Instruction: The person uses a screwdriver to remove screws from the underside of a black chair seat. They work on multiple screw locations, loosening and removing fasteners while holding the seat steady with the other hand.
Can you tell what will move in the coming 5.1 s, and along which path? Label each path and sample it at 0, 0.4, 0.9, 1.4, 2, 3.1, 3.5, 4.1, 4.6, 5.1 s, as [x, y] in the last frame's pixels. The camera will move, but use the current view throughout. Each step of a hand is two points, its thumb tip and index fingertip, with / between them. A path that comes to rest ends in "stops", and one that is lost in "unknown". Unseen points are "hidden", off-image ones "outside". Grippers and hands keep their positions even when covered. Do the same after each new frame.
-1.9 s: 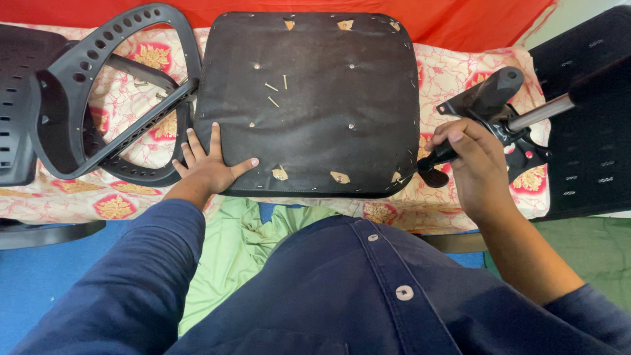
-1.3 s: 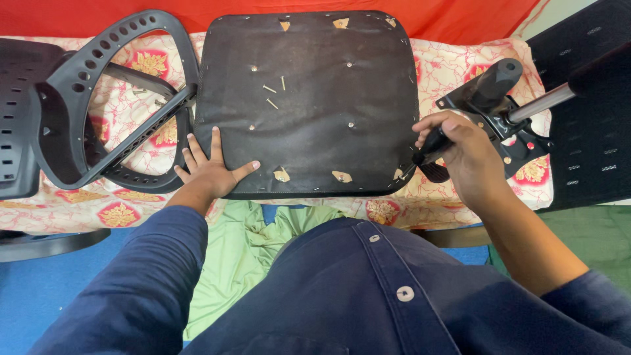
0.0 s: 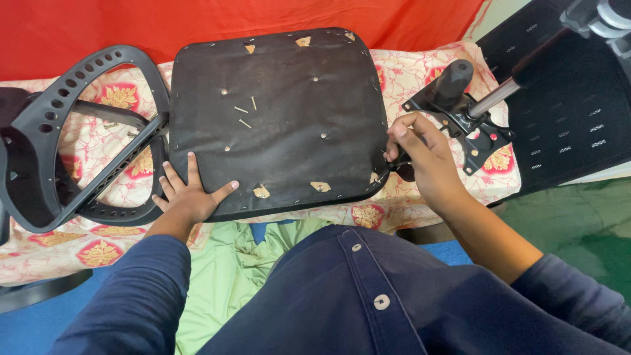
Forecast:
right hand: [401, 127]/[393, 138] [399, 131]/[393, 140] [406, 126]/[393, 133] [403, 129]/[404, 134] [403, 135]/[401, 139] [392, 137]/[390, 143] [401, 125]/[402, 129] [388, 136]/[399, 141] [399, 123]/[391, 145] [384, 134]/[394, 141]

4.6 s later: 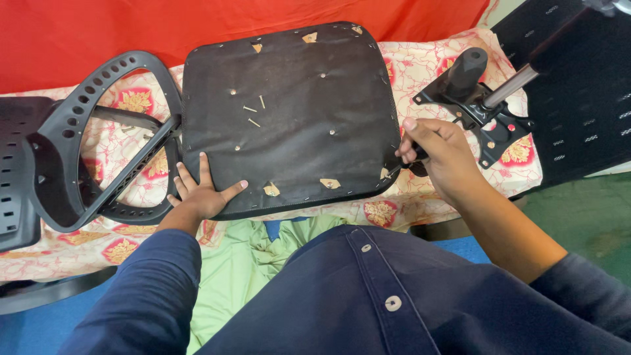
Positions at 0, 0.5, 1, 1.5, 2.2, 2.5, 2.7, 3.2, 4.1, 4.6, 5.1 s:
black-handled screwdriver: [411, 159] [399, 160] [398, 158] [405, 150] [411, 151] [407, 160] [405, 156] [408, 160] [409, 156] [409, 160] [405, 154]
right hand: [409, 120]/[402, 142] [393, 131]/[405, 139] [398, 131]/[407, 135] [417, 127]/[404, 131] [430, 121]/[413, 128] [408, 130]/[422, 139] [417, 117]/[406, 128] [410, 130]/[421, 136] [424, 123]/[412, 132] [415, 134]/[424, 142] [414, 130]/[406, 139]

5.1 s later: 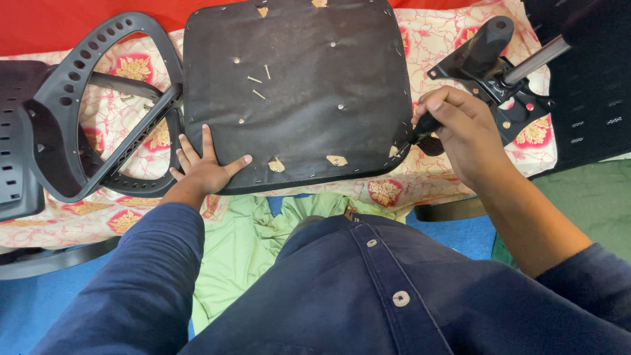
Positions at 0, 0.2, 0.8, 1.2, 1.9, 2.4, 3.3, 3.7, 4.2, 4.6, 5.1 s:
black-handled screwdriver: [421, 129] [424, 133] [420, 133] [420, 122] [419, 129] [420, 136] [418, 132] [418, 127] [414, 128] [409, 137] [415, 140]
right hand: [433, 102]/[423, 113] [433, 100]/[440, 109] [427, 99]/[430, 105] [443, 88]/[414, 98] [432, 98]/[408, 107] [424, 95]/[425, 112] [412, 98]/[416, 114] [428, 97]/[415, 116] [409, 106]/[416, 105] [420, 150]/[420, 128] [422, 146]/[423, 116]

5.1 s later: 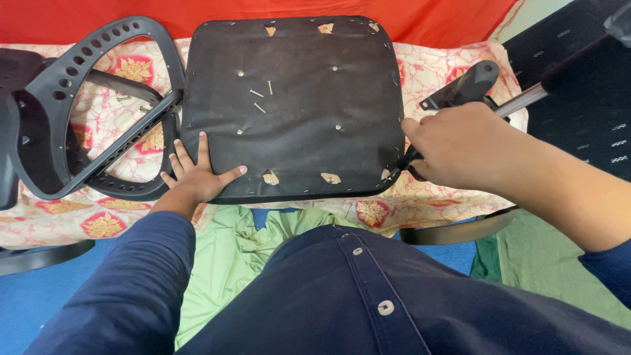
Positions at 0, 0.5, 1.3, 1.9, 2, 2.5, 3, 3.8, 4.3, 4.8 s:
black-handled screwdriver: [407, 158] [403, 159] [408, 143] [404, 147] [402, 143] [413, 149] [403, 150] [412, 149] [404, 158] [405, 140]
right hand: [414, 164]/[416, 136] [406, 150]/[429, 148] [412, 110]/[407, 136] [401, 115]/[399, 139] [409, 115]/[391, 137] [410, 128]/[423, 133] [411, 127]/[400, 141] [425, 125]/[414, 147] [400, 144]/[414, 144] [417, 117]/[400, 121]

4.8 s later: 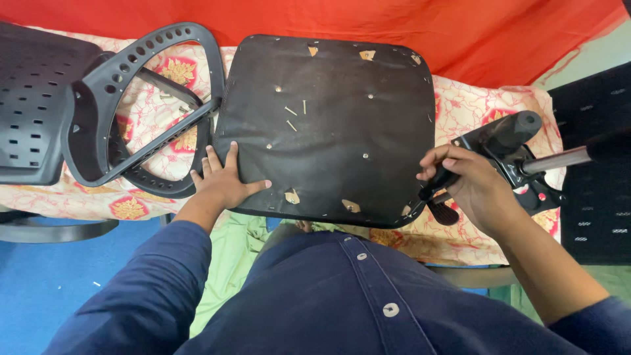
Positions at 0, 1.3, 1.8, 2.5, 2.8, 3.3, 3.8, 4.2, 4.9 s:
black-handled screwdriver: [434, 184] [407, 191] [386, 129] [362, 169] [380, 157] [406, 134] [452, 138] [465, 136] [455, 79]
bunch of metal screws: [296, 114] [266, 93] [254, 88] [286, 78] [314, 95] [373, 131] [447, 137] [459, 148] [459, 138]
left hand: [271, 186]/[231, 142] [276, 121]/[274, 114] [262, 113]/[262, 109] [309, 108]/[308, 99] [314, 125]/[315, 117] [376, 153]/[372, 148] [414, 171]/[433, 142] [368, 152]/[366, 123] [251, 172]/[210, 177]
right hand: [450, 164]/[431, 164] [416, 184]/[449, 203] [400, 131]/[413, 138] [361, 189]/[368, 193] [371, 178]/[371, 180] [390, 162]/[394, 160] [429, 160]/[431, 157] [441, 156]/[445, 153] [429, 96]/[436, 98]

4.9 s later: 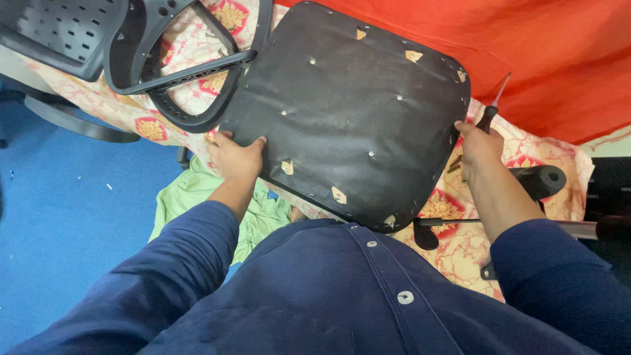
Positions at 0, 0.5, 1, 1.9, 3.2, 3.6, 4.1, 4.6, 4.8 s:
black-handled screwdriver: [491, 110] [481, 116] [487, 130] [471, 145] [438, 227] [432, 229] [494, 162] [470, 145] [471, 144]
black chair seat: [343, 114] [344, 111] [339, 113] [305, 110] [343, 119] [348, 132] stops
left hand: [263, 140]/[223, 132] [269, 145]/[273, 159] [266, 141]/[251, 139] [214, 97]/[223, 96] [293, 43]/[293, 32] [297, 64]/[295, 31] [314, 117]/[316, 87] [330, 159]/[333, 128] [343, 152]/[339, 130]
right hand: [460, 121]/[466, 125] [444, 123]/[447, 124] [446, 135]/[445, 132] [451, 138]/[440, 144] [399, 240]/[410, 238] [413, 235]/[421, 249] [471, 181]/[478, 183] [452, 174]/[466, 169] [454, 167]/[467, 170]

